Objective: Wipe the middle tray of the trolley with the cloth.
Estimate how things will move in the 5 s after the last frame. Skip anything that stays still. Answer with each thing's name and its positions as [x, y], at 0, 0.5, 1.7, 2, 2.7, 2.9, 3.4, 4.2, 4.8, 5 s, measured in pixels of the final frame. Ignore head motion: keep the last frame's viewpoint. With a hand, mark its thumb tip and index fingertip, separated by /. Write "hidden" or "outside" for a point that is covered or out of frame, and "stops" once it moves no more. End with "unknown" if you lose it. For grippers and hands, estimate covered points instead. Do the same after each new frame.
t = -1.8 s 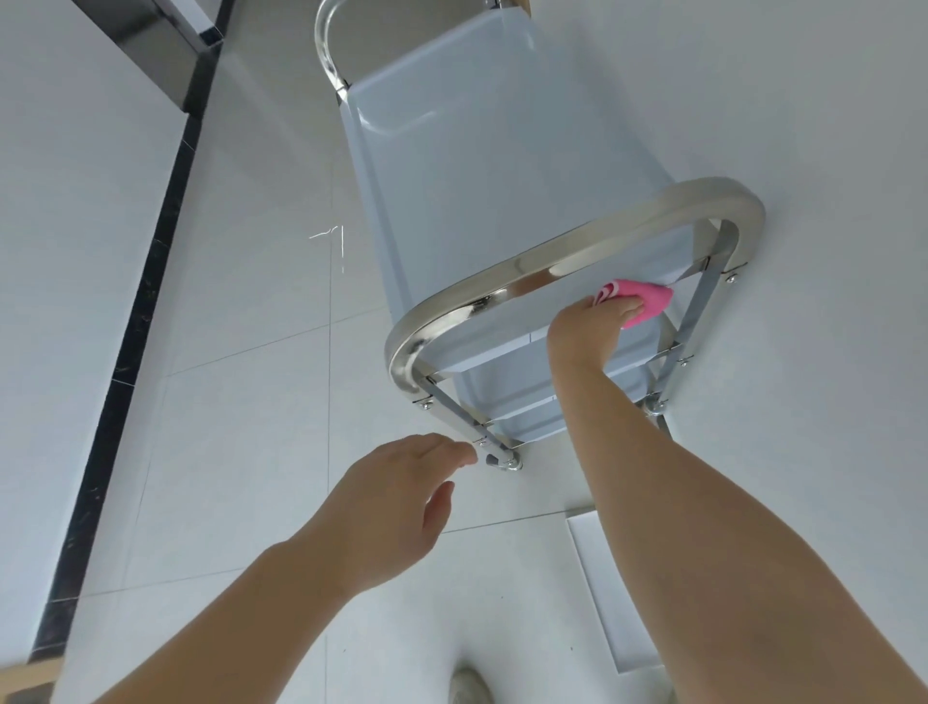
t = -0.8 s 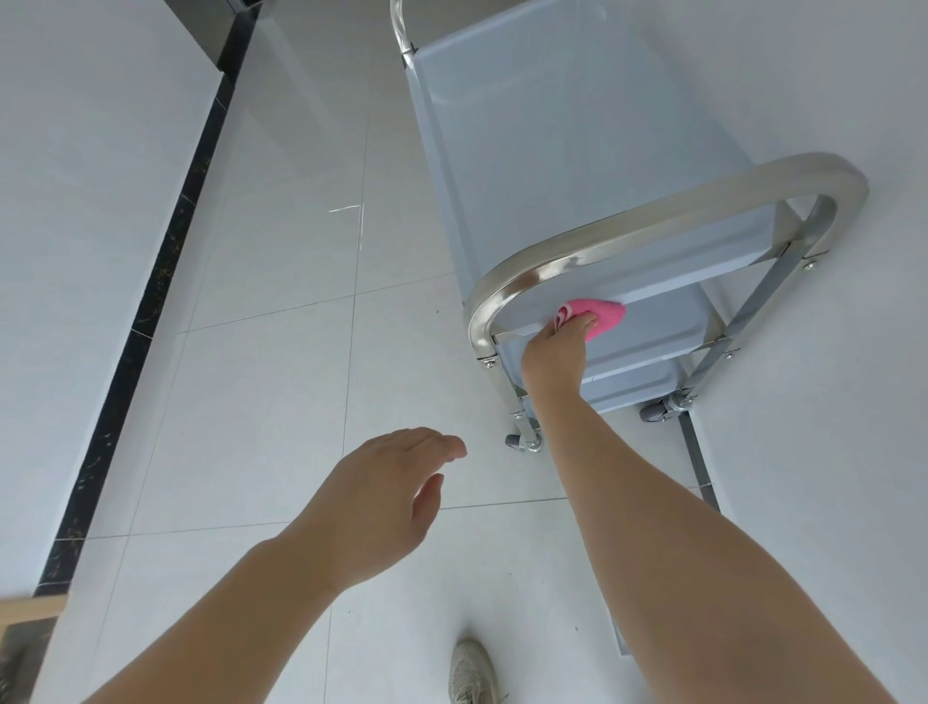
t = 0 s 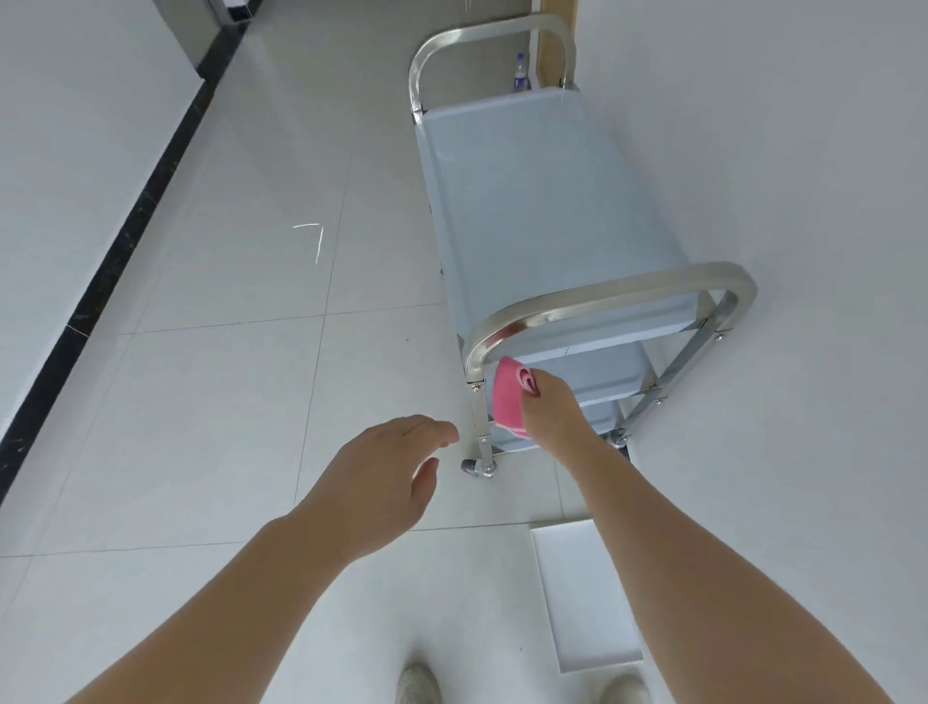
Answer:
pink cleaning cloth: [510, 395] [393, 327] outside outside outside outside [355, 201] [485, 362] [497, 374] [496, 375]
left hand: [428, 458]/[455, 434] [242, 309]/[271, 204] outside outside outside outside [363, 160]/[360, 153] [500, 333]/[508, 334] [472, 332]/[483, 335] [463, 333]/[475, 336]
right hand: [536, 402]/[523, 402] [437, 314]/[417, 291] outside outside outside outside [357, 248]/[353, 249] [491, 393]/[506, 383] [494, 371]/[511, 361] [493, 371]/[512, 362]

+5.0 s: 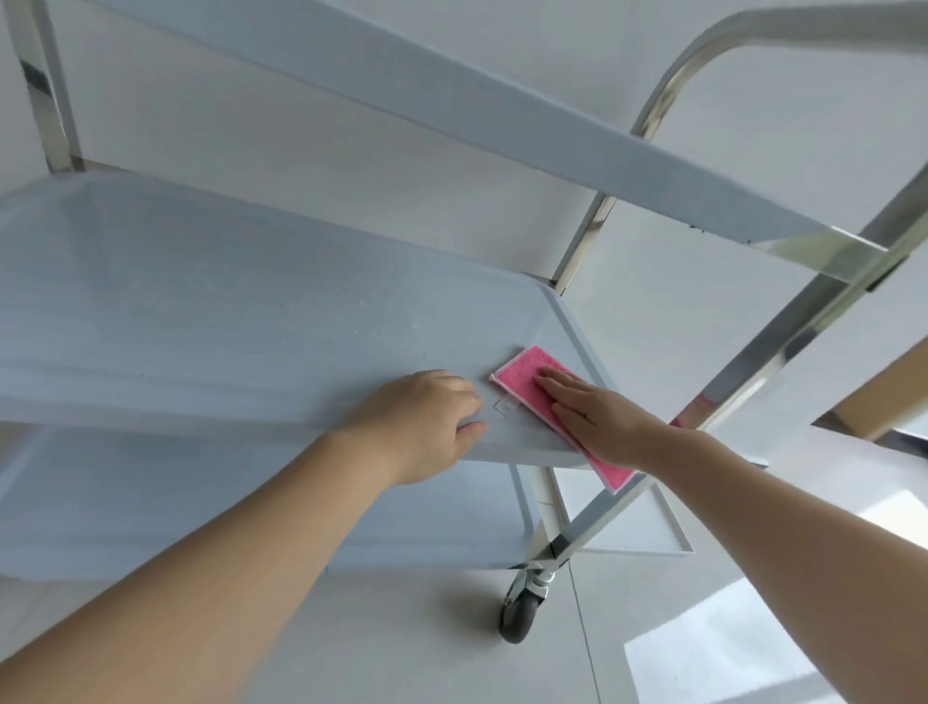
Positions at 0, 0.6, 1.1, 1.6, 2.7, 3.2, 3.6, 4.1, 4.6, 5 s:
pink cleaning cloth: [558, 406] [546, 375] [530, 323] [515, 295] [486, 351] [478, 366] [456, 401] [441, 365] [443, 305] [441, 286]
left hand: [481, 420]/[464, 417] [473, 421]/[472, 418] [474, 423]/[489, 407] [476, 437]/[491, 399] [422, 453]/[439, 393] [379, 448]/[380, 389] [380, 451]/[371, 379] [336, 448]/[332, 409] [316, 442]/[336, 403] [313, 432]/[340, 392]
right hand: [556, 405]/[535, 375] [539, 370]/[525, 341] [520, 314]/[513, 296] [509, 292]/[500, 278] [472, 344]/[460, 317] [460, 357]/[453, 328] [434, 388]/[428, 346] [426, 360]/[403, 330] [426, 303]/[419, 283] [414, 288]/[410, 270]

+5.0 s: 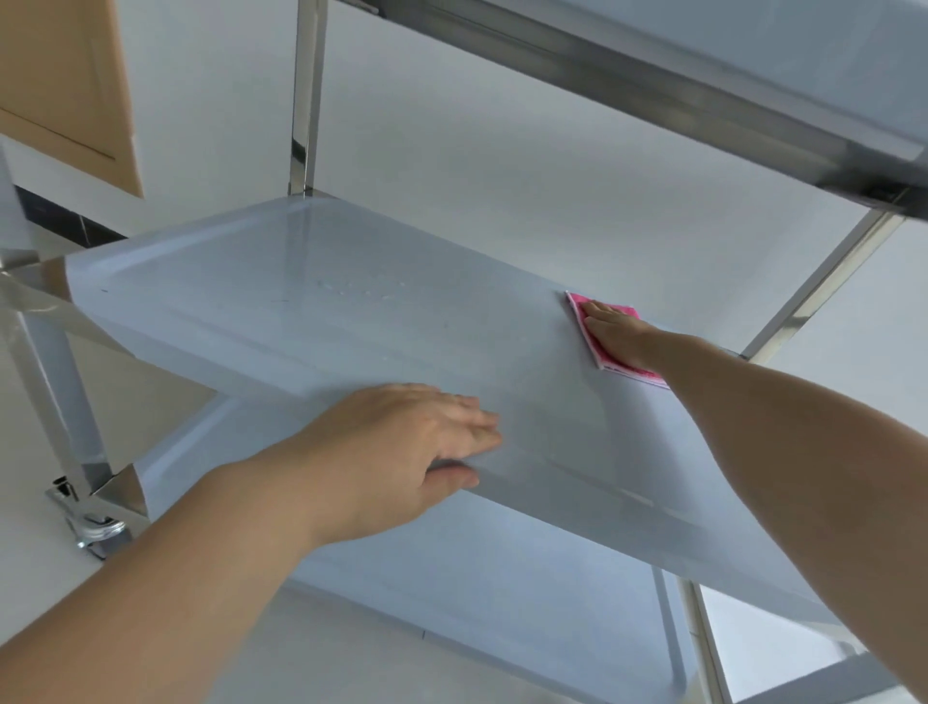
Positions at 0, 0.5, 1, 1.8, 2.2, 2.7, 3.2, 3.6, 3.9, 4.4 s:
pink cleaning cloth: [610, 334] [600, 323] [548, 367] [545, 406] [492, 400] [481, 335] [505, 298] [510, 293] [495, 294] [421, 348]
left hand: [483, 463]/[514, 424] [486, 465]/[508, 432] [480, 466]/[501, 428] [348, 422]/[339, 379] [365, 433]/[350, 383] [349, 419]/[350, 378] [336, 413]/[353, 375] [276, 390]/[300, 360] [278, 382]/[304, 359] [277, 393]/[299, 360]
right hand: [581, 331]/[576, 313] [585, 308]/[582, 294] [533, 361]/[517, 328] [528, 394]/[510, 350] [462, 379]/[454, 336] [460, 325]/[451, 293] [483, 283]/[482, 263] [489, 270]/[482, 255] [475, 282]/[468, 265] [379, 329]/[376, 293]

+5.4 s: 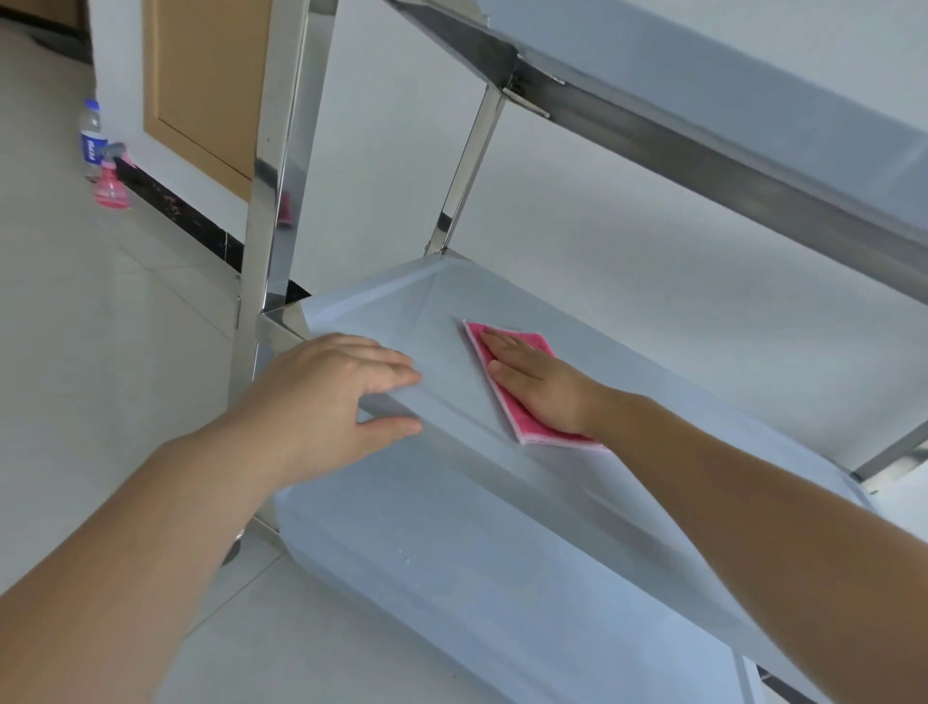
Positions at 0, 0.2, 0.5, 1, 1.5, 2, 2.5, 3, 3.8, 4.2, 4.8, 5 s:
pink cleaning cloth: [523, 383] [524, 374] [531, 349] [542, 322] [507, 319] [453, 358] [433, 396] [446, 333] [460, 285] [443, 290] [390, 325] [358, 373]
left hand: [421, 422]/[427, 366] [411, 425]/[415, 374] [397, 404]/[417, 371] [392, 402]/[420, 372] [394, 401]/[419, 367] [392, 408]/[379, 337] [338, 387]/[340, 344] [321, 372]/[335, 339] [325, 363]/[335, 340] [325, 367]/[335, 343] [217, 385]/[251, 369] [222, 381]/[252, 366]
right hand: [493, 364]/[484, 332] [499, 355]/[487, 325] [512, 334]/[504, 314] [517, 309]/[512, 294] [483, 308]/[479, 287] [415, 339]/[411, 306] [397, 358]/[393, 322] [411, 303]/[403, 280] [437, 257]/[435, 244] [417, 270]/[412, 253] [351, 302]/[341, 268] [288, 341]/[283, 292]

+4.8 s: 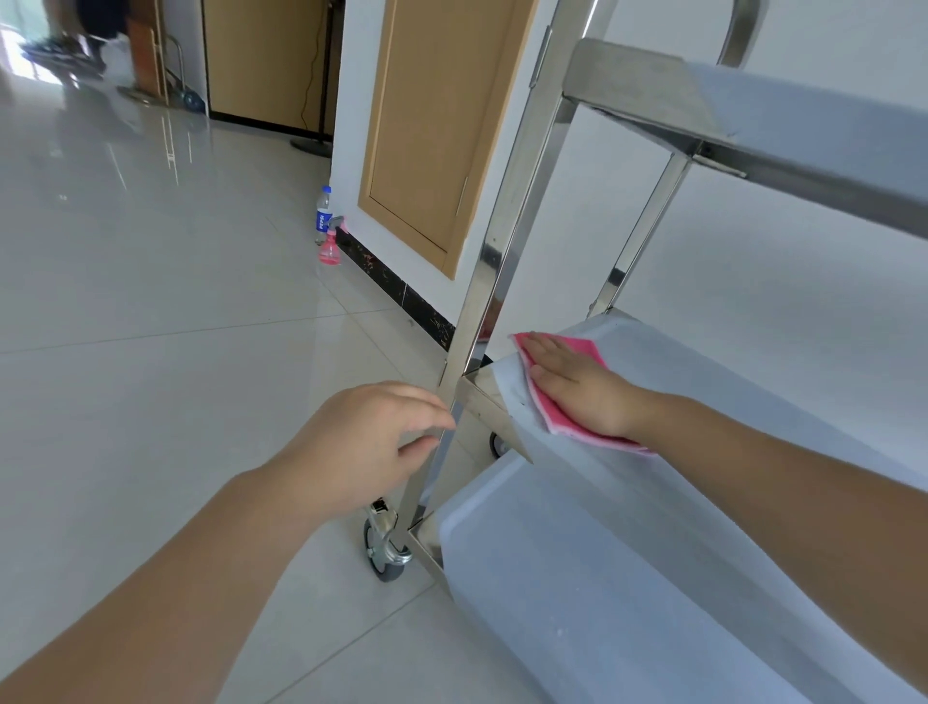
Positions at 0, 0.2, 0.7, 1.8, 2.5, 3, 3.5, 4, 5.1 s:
pink cleaning cloth: [567, 389] [542, 436] [551, 454] [694, 308] [616, 308] [672, 336] [721, 359] [759, 381] [904, 457]
left hand: [432, 435]/[458, 425] [437, 433]/[459, 422] [538, 450]/[527, 380] [619, 367]/[631, 340] [638, 358]/[629, 361] [695, 374]/[688, 366] [795, 425]/[777, 410] [847, 444]/[838, 408] outside/[909, 463]
right hand: [534, 366]/[524, 333] [486, 402]/[480, 356] [542, 469]/[530, 423] [718, 300]/[711, 310] [620, 297]/[618, 324] [674, 329]/[674, 341] [702, 352]/[715, 371] [739, 374]/[753, 388] [884, 450]/[877, 460]

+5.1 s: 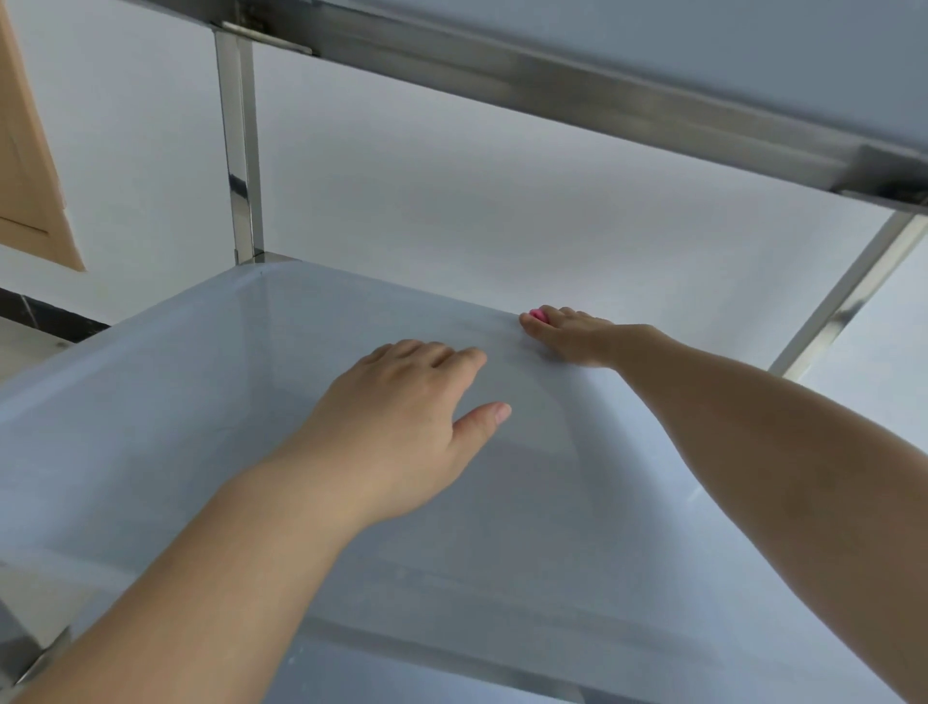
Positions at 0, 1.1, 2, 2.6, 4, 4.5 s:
pink cleaning cloth: [539, 315] [642, 338] [631, 335] [264, 308] hidden hidden
left hand: [505, 397]/[490, 341] [517, 405]/[518, 378] [491, 382]/[493, 358] [273, 355]/[243, 290] unknown
right hand: [520, 317]/[530, 323] [629, 338]/[633, 340] [631, 302]/[626, 325] [286, 236]/[283, 292] unknown

